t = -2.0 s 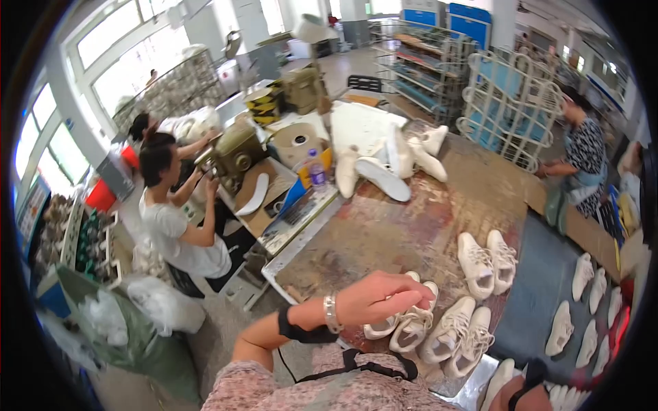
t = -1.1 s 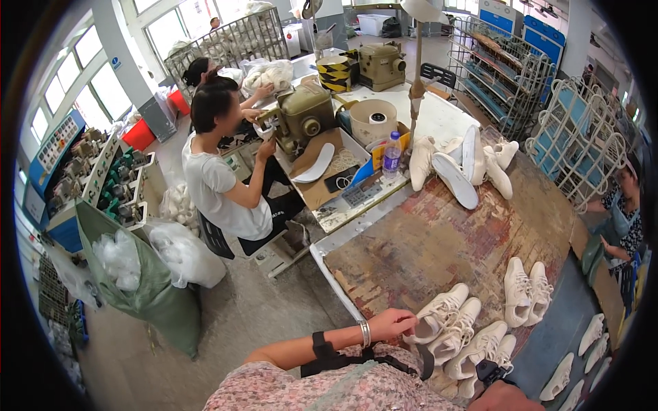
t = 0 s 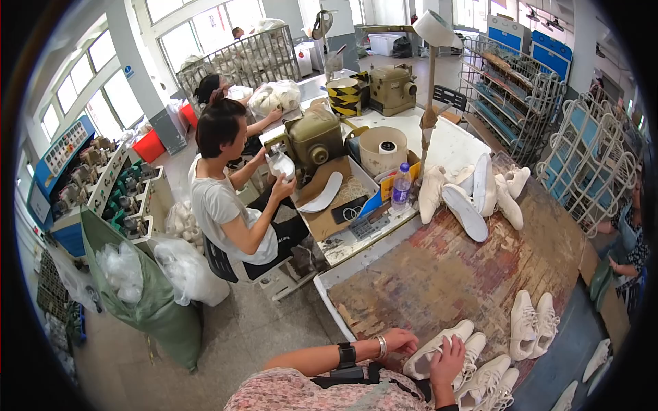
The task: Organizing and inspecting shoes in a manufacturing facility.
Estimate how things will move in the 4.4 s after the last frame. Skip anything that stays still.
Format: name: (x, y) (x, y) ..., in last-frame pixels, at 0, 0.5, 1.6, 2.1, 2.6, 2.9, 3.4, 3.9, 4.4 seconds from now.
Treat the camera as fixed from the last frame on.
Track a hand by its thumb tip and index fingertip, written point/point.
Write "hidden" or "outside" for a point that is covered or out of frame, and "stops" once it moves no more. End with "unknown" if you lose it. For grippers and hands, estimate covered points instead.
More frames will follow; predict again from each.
cream lace-up sneaker: (280, 164) (280, 164) (280, 164) (280, 164) (280, 164) (280, 164) (280, 164) (465, 224) (424, 249)
cream lace-up sneaker: (465, 213) (465, 213) (465, 213) (465, 213) (465, 213) (465, 213) (465, 213) (468, 227) (483, 273)
left hand: (413, 336)/(416, 342) (395, 327)/(398, 331) (387, 327)/(390, 332) (382, 315)/(387, 327) (385, 320)/(391, 332) (401, 330)/(400, 336) (454, 276)/(434, 245) (452, 266)/(448, 265) (398, 274)/(401, 274)
right hand: (442, 354)/(447, 340) (442, 352)/(447, 339) (439, 354)/(446, 340) (439, 352)/(447, 341) (439, 356)/(446, 342) (444, 355)/(449, 342) (491, 251)/(497, 240) (460, 222)/(472, 204) (489, 309)/(487, 298)

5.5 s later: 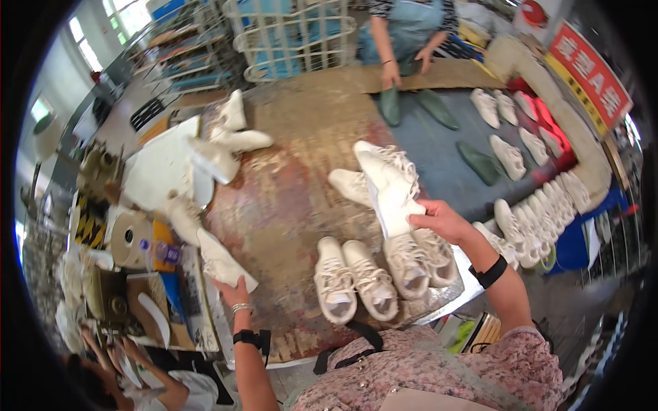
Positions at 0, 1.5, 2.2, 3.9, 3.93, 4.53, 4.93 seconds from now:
cream lace-up sneaker: (226, 262) (301, 320) (372, 177) (488, 158) (486, 159) (494, 157) (494, 160)
cream lace-up sneaker: (391, 188) (451, 154) (460, 114) stops
left hand: (241, 277)/(211, 278) (332, 323)/(298, 331) (424, 237)/(409, 220) (442, 261)/(442, 254) (442, 261)/(442, 254) (443, 253)/(443, 247) (438, 280)/(438, 270)
right hand: (410, 219)/(399, 210) (446, 186)/(453, 163) (451, 146)/(449, 141) (497, 167)/(498, 158) (495, 167)/(496, 159) (505, 171)/(508, 163) (505, 160)/(507, 156)

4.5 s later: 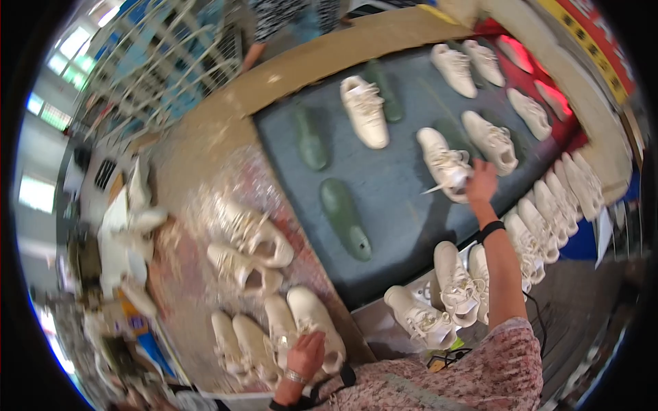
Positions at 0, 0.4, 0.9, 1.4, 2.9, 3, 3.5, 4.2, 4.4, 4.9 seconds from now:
cream lace-up sneaker: (255, 232) (255, 232) (259, 232) (271, 191) (287, 154) stops
cream lace-up sneaker: (245, 269) (245, 269) (245, 269) (245, 269) (229, 262) (230, 261) (284, 191) (422, 187) (421, 192) (421, 192)
cream lace-up sneaker: hidden hidden hidden hidden (167, 325) (167, 325) (167, 325) (167, 325) (167, 325) (175, 312)
left hand: (322, 343)/(323, 335) (311, 371)/(308, 363) (260, 369)/(253, 361) (262, 388)/(258, 383) (258, 393)/(252, 388) (258, 394)/(252, 388) (280, 386)/(279, 380) (240, 378)/(230, 371) (199, 357)/(193, 351) (181, 315)/(188, 309)
right hand: (472, 177)/(477, 163) (469, 164)/(472, 155) (281, 238)/(297, 225) (280, 154)/(296, 125) (258, 272)/(268, 257) (256, 270)/(268, 257) (330, 217)/(333, 205) (437, 189)/(440, 181) (386, 227)/(384, 216) (220, 300)/(222, 291)

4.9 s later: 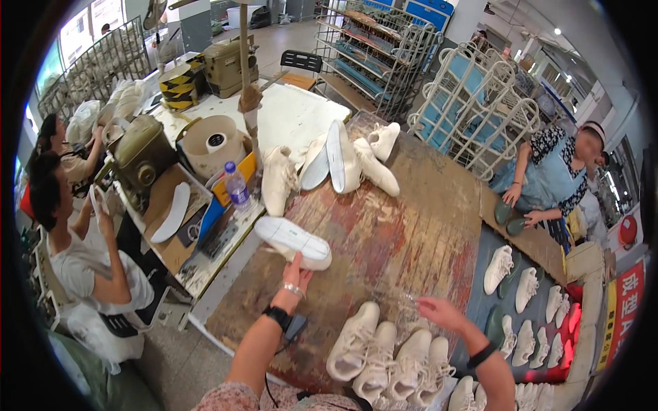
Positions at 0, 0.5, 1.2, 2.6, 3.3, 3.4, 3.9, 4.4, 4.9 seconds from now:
cream lace-up sneaker: (293, 244) (300, 269) (417, 266) (417, 273) (417, 273) (417, 273) (417, 273) (417, 273) (412, 273)
cream lace-up sneaker: (343, 156) (338, 162) (443, 274) (438, 281) (438, 281) (438, 280) (478, 269) (491, 254) (486, 257)
left hand: (297, 254)/(299, 255) (297, 291)/(290, 290) (409, 286)/(414, 268) (350, 359)/(343, 333) (323, 288)/(308, 275) (326, 286)/(314, 273) unknown
right hand: (420, 307)/(417, 301) (338, 192)/(356, 191) (421, 300)/(428, 298) (414, 392)/(437, 382) (446, 314)/(453, 305) (438, 302)/(444, 299) (477, 257)/(492, 246) (471, 253)/(481, 239) (425, 285)/(432, 272)

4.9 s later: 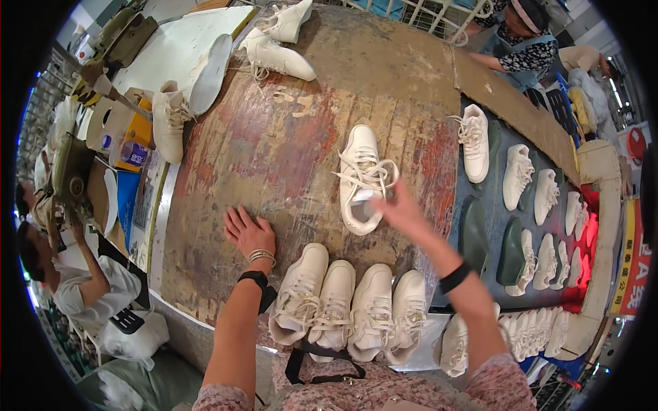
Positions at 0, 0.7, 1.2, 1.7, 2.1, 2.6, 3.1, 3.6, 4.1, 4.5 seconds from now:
cream lace-up sneaker: (362, 180) (458, 242) (484, 251) stops
cream lace-up sneaker: (278, 58) (278, 58) (278, 58) (279, 53) (250, 156) (302, 195) (308, 190) (338, 173) (358, 177) (358, 177)
cream lace-up sneaker: (287, 22) (287, 22) (287, 22) (287, 22) (287, 22) (327, 57) (384, 195) (387, 196) (392, 205) (395, 200)
cream lace-up sneaker: hidden hidden hidden hidden hidden hidden (125, 201) (125, 201) (191, 176) (286, 184)
left hand: (258, 219)/(240, 206) (252, 217)/(233, 207) (263, 224)/(245, 212) (242, 199)/(232, 179) (239, 201)/(231, 182) (237, 198)/(228, 180) (280, 198)/(282, 209) (354, 227)/(356, 209) (219, 192)/(216, 150) (287, 225)/(265, 203)
right hand: (382, 196)/(395, 174) (467, 273)/(471, 262) (415, 187)/(417, 168) (315, 88)/(320, 66) (305, 73)/(307, 71) (354, 97)/(354, 90) (358, 240)/(370, 229) (370, 248)/(378, 233) (385, 261)/(392, 241) (380, 247)/(388, 232)

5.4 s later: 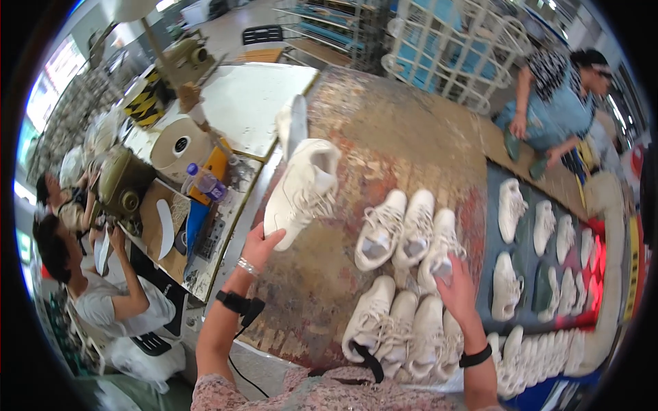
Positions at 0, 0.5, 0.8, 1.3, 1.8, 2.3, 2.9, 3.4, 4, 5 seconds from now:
cream lace-up sneaker: (414, 229) (414, 229) (414, 229) (414, 229) (414, 229) (439, 234) (451, 252) (457, 243) (464, 244) (462, 246)
cream lace-up sneaker: (440, 250) (468, 260) (448, 247) (459, 221) (256, 260) (258, 267) (258, 267) (258, 267) (246, 262) (267, 270)
cream lace-up sneaker: (302, 193) (437, 333) (511, 311) (488, 275) (300, 259) (291, 257) (291, 257) (291, 257) (291, 257) (298, 257)
left hand: (284, 232)/(284, 225) (414, 270)/(414, 269) (432, 280)/(433, 268) (421, 303)/(436, 285) (281, 302)/(274, 290) (287, 325)/(286, 321) (324, 358)/(322, 348) (312, 292)/(272, 280) (242, 260)/(248, 267) (291, 278)/(281, 288)
right hand: (438, 282)/(452, 255) (455, 363)/(468, 326) (514, 334)/(510, 325) (498, 308)/(490, 296) (318, 285)/(320, 276) (410, 259)/(420, 248) (461, 278)/(477, 253) (453, 275)/(475, 262) stops

